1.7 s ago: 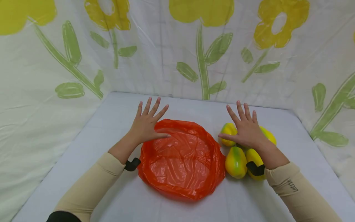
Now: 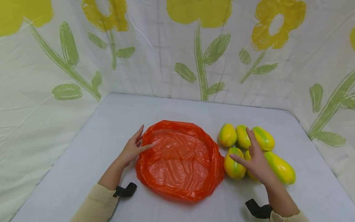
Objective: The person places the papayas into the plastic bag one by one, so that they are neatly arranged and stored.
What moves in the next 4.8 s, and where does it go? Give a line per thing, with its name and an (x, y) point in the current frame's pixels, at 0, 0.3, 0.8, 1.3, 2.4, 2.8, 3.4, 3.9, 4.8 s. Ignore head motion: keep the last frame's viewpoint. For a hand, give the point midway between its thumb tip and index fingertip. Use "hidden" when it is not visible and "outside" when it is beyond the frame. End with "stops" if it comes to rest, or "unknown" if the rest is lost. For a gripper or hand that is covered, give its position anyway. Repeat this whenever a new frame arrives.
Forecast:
yellow-green papaya: (235, 163) (235, 163) (235, 163) (235, 163) (233, 162) (233, 162) (232, 159) (225, 146) (188, 126)
right hand: (237, 141) (238, 144) (234, 147) (232, 147) (233, 150) (234, 151) (234, 148) (228, 135) (190, 116)

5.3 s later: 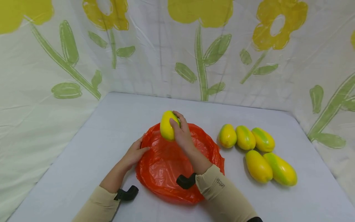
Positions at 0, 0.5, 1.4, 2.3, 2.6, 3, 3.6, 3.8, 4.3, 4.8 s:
yellow-green papaya: (169, 126) (158, 132) (158, 139) (157, 141) (156, 141) (156, 141) (160, 141) stops
right hand: (170, 115) (157, 122) (156, 129) (155, 131) (155, 131) (155, 131) (167, 120) (178, 116) (213, 111) (237, 117)

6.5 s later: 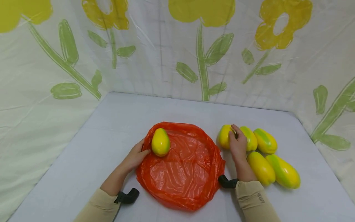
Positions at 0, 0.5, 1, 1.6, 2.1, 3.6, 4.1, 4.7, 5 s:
yellow-green papaya: (226, 137) (224, 135) (224, 135) (225, 132) (222, 128) (177, 136) (176, 139) stops
right hand: (229, 128) (227, 127) (228, 127) (231, 125) (227, 121) (179, 127) (177, 130) stops

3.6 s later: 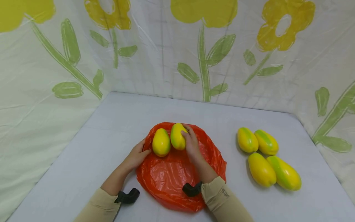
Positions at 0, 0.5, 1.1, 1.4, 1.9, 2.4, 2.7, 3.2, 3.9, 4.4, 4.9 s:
right hand: (180, 127) (178, 130) (177, 131) (177, 131) (176, 132) (176, 133) (178, 132) (196, 129) (232, 133) (252, 138) (263, 150)

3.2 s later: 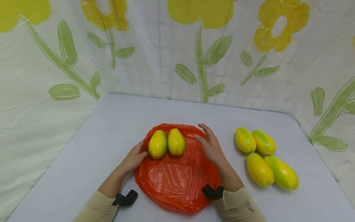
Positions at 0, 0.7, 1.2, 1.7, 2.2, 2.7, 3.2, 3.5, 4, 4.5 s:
yellow-green papaya: (260, 170) (260, 170) (260, 170) (260, 170) (260, 170) (255, 169) (252, 168) (252, 168) (252, 169) (249, 169)
right hand: (194, 129) (229, 134) (250, 138) (261, 150) (260, 154) (258, 156) (257, 156) (257, 157) (256, 156) (253, 156)

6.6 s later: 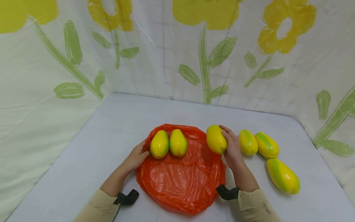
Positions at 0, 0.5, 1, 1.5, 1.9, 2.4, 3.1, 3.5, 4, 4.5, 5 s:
yellow-green papaya: (217, 139) (201, 137) (196, 140) (195, 141) stops
yellow-green papaya: (248, 142) (248, 142) (248, 142) (248, 142) (248, 142) (248, 142) (248, 142) (248, 142) (248, 142) (242, 142) (239, 142)
right hand: (219, 128) (203, 127) (198, 129) (196, 131) (195, 132) (205, 127) (252, 122) (253, 125) (250, 129) (246, 132) (243, 131)

